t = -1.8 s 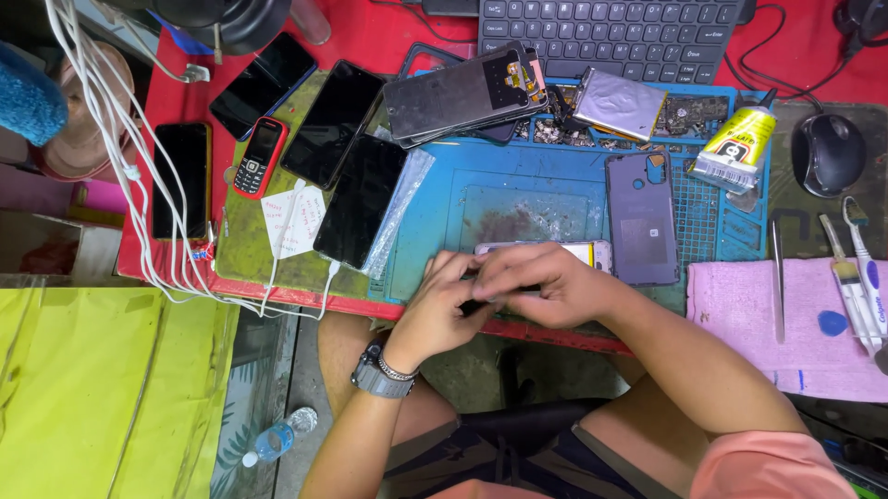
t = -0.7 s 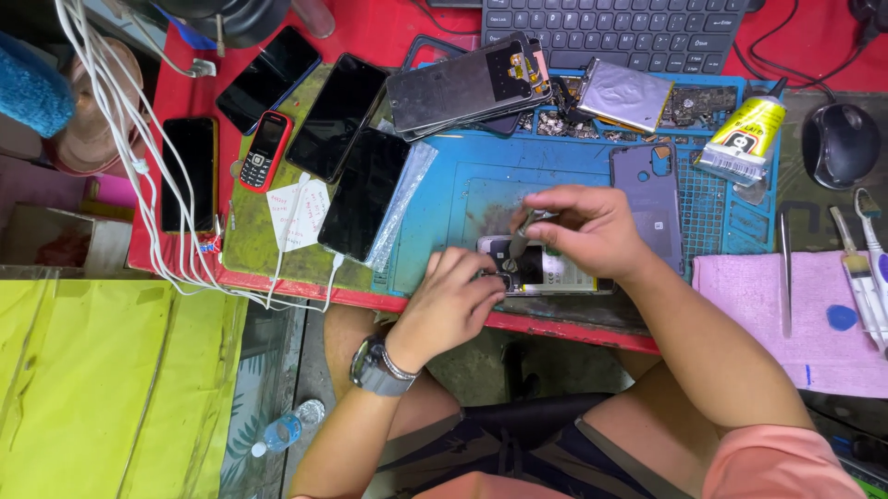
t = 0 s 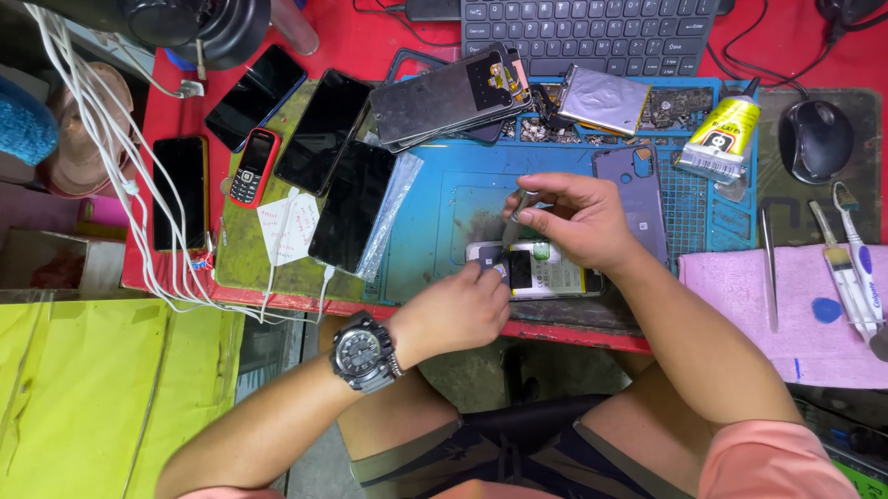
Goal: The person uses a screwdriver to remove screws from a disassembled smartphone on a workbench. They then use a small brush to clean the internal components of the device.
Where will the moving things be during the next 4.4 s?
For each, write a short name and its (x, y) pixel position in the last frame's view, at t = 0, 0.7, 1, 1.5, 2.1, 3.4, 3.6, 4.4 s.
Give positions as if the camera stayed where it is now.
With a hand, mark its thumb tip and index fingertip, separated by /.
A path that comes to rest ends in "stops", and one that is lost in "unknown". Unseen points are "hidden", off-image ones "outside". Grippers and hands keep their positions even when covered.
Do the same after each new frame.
silver precision screwdriver: (519, 212) (535, 190) (531, 193) (534, 189) (533, 189) (536, 192) (536, 193) (502, 260)
left hand: (499, 304)/(491, 307) (494, 302)/(485, 298) (494, 305)/(486, 307) (496, 300)/(490, 293) (482, 289)/(482, 280) (443, 216)/(439, 218) (446, 208)/(439, 214) (496, 314)/(506, 282)
right hand: (520, 219)/(520, 184) (536, 187)/(546, 148) (535, 187)/(544, 149) (536, 188)/(545, 149) (537, 185)/(547, 144) (539, 187)/(547, 149) (540, 188)/(548, 149) (511, 266)/(504, 239)

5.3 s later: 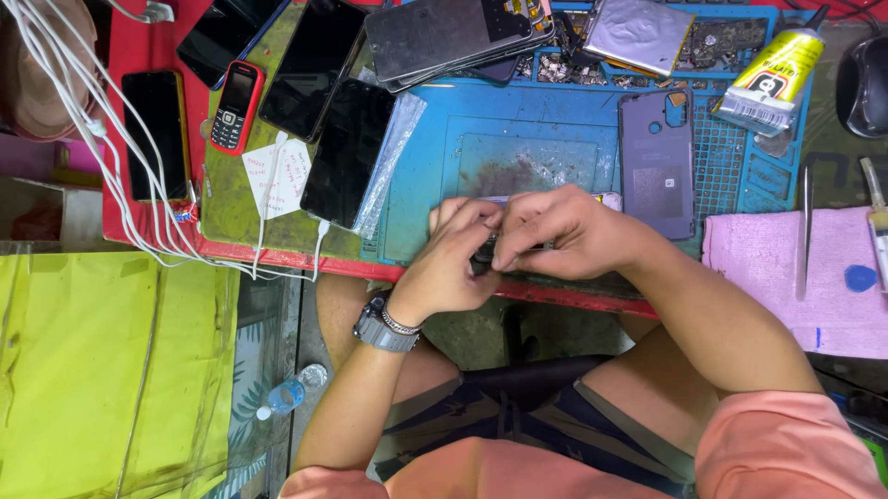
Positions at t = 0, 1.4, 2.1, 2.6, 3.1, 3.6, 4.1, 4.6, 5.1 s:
silver precision screwdriver: (493, 243) (483, 235) (537, 162) (499, 203) (496, 210) (462, 244) (471, 235) (478, 233) (493, 230)
left hand: (495, 274)/(501, 246) (510, 265)/(506, 251) (450, 155)/(457, 151) (471, 238)/(489, 234) (471, 240)/(489, 234) (472, 241)/(474, 242) (497, 252)/(481, 243) (496, 251)/(483, 241) (499, 249)/(490, 236)
right hand: (504, 271)/(494, 271) (508, 254)/(482, 243) (542, 166)/(545, 116) (505, 201)/(504, 157) (501, 209)/(495, 174) (482, 254)/(467, 259) (480, 248)/(466, 233) (491, 233)/(480, 232) (492, 230)/(481, 217)

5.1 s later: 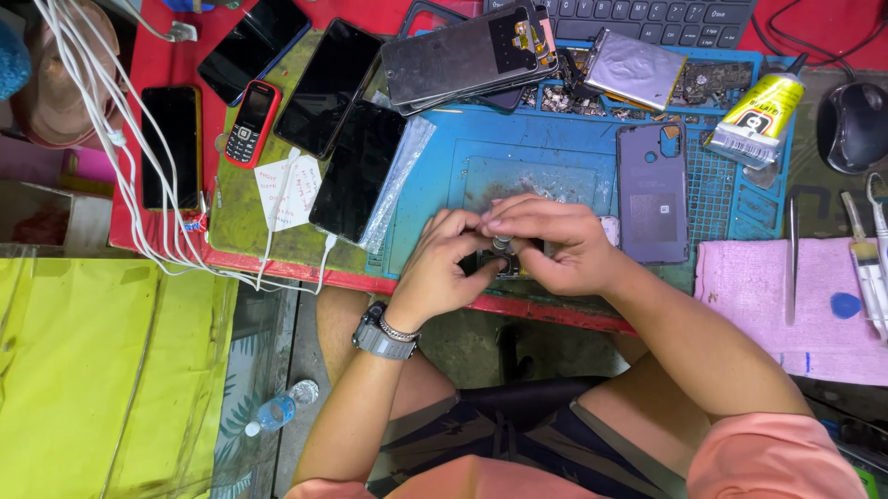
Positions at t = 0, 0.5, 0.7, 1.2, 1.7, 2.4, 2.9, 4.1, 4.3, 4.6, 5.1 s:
silver precision screwdriver: (498, 247) (534, 181) (554, 160) (563, 154) (561, 159) (560, 157) (586, 141) (823, 251) (813, 235) (589, 233) (540, 210)
opened smartphone with exposed battery: (548, 248) (546, 249) (546, 249) (546, 249) (548, 248) (549, 249) (554, 248) (544, 251) (553, 260) (557, 269) (559, 269)
left hand: (502, 266)/(494, 253) (479, 229)/(481, 226) (464, 185)/(466, 178) (442, 217)/(452, 200) (497, 285)/(496, 256) (493, 276)/(486, 262) (537, 289)/(529, 232) (525, 288)/(486, 192) (524, 306)/(496, 217) (523, 308)/(501, 230) (519, 308)/(500, 233)
right hand: (499, 246)/(488, 233) (537, 181)/(543, 140) (555, 156)/(572, 112) (563, 149)/(582, 108) (565, 144)/(580, 105) (564, 143)/(578, 104) (596, 126)/(619, 85) (781, 250)/outside (758, 246)/outside (573, 244)/(652, 197) (527, 221)/(577, 168)

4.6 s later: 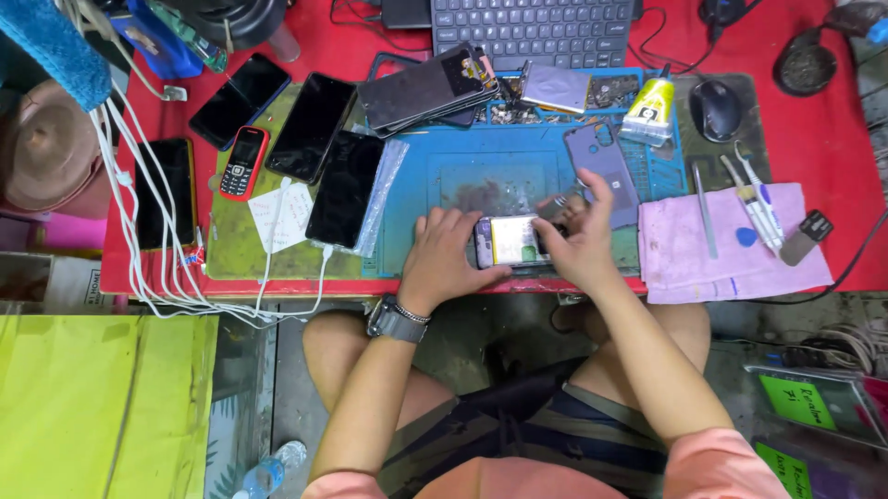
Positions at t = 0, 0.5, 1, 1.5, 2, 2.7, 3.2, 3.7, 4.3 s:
silver precision screwdriver: (549, 209) (508, 194) (482, 215) (477, 218) (478, 211) (475, 216) stops
left hand: (508, 276)/(479, 217) (505, 276)/(478, 219) (490, 243)/(482, 221) (484, 234)/(473, 234) (487, 230)/(478, 227) (485, 231)/(476, 229) (488, 225)/(480, 223) stops
right hand: (538, 222)/(590, 171) (499, 208)/(531, 154) (477, 213)/(484, 186) (476, 210)/(466, 191) (485, 200)/(475, 185) (471, 200)/(463, 184) (705, 108)/(725, 67) (698, 122)/(705, 87) (697, 123)/(703, 89)

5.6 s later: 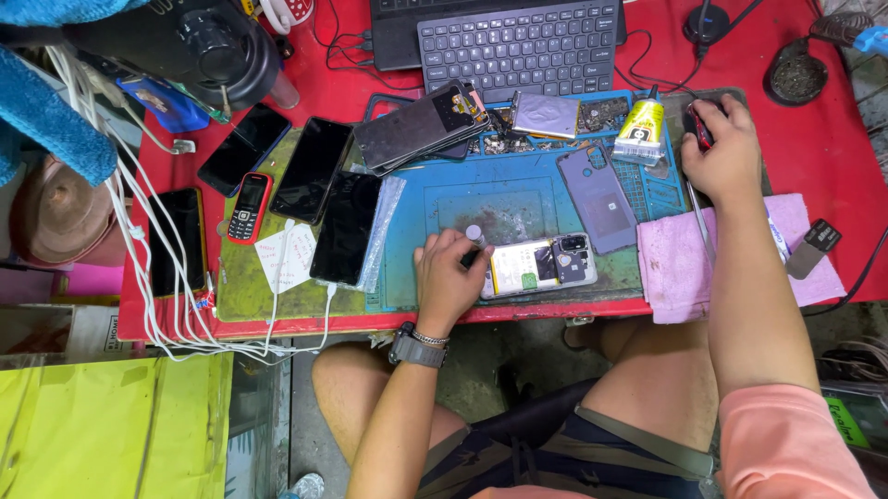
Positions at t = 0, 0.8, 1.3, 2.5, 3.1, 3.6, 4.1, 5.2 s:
silver precision screwdriver: (472, 245) (476, 242) (487, 229) (518, 210) (495, 219) (468, 233) (465, 241) (473, 230)
left hand: (489, 251)/(480, 255) (484, 255)/(476, 256) (496, 256)/(480, 242) (489, 244)/(481, 247) (436, 241)/(439, 229) (423, 238)/(426, 226) (481, 258)/(472, 252) (481, 250)/(476, 245)
right hand: (691, 136)/(699, 99) (476, 240)/(465, 214) (487, 225)/(483, 197) (513, 220)/(547, 172) (493, 237)/(512, 183) (464, 238)/(459, 222) (465, 231)/(463, 218) (695, 143)/(700, 105)

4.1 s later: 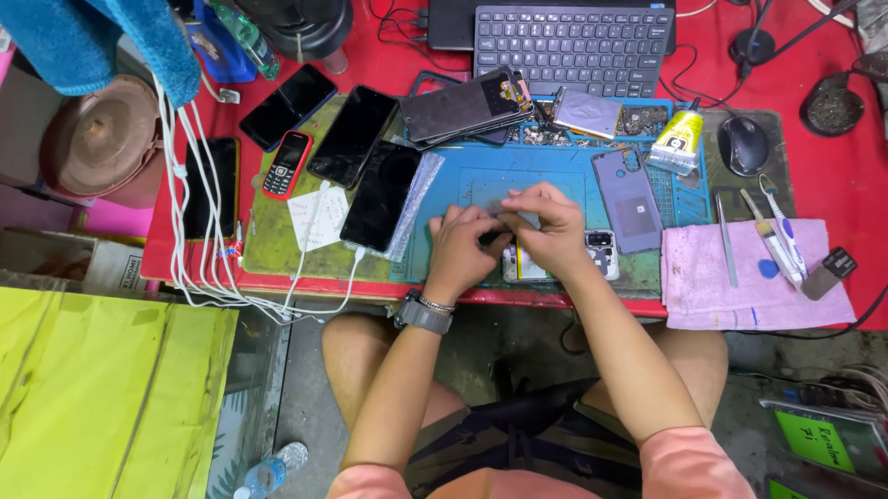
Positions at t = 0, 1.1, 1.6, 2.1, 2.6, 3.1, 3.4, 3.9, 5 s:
silver precision screwdriver: (498, 225) (506, 215) (505, 215) (512, 211) (500, 223) (506, 224) (514, 224) (542, 210) (535, 240)
left hand: (510, 244)/(501, 237) (512, 235)/(506, 231) (511, 236)/(506, 231) (508, 236)/(506, 231) (508, 243)/(494, 244) (512, 245)/(504, 234) (513, 241)/(507, 232) (488, 224)/(488, 226) (478, 238)/(481, 227)
right hand: (502, 214)/(503, 200) (729, 162)/(739, 125) (728, 161)/(738, 124) (628, 176)/(636, 139) (499, 226)/(495, 197) (518, 213)/(512, 194) (524, 215)/(530, 180) (526, 228)/(560, 173) (508, 239)/(503, 222)

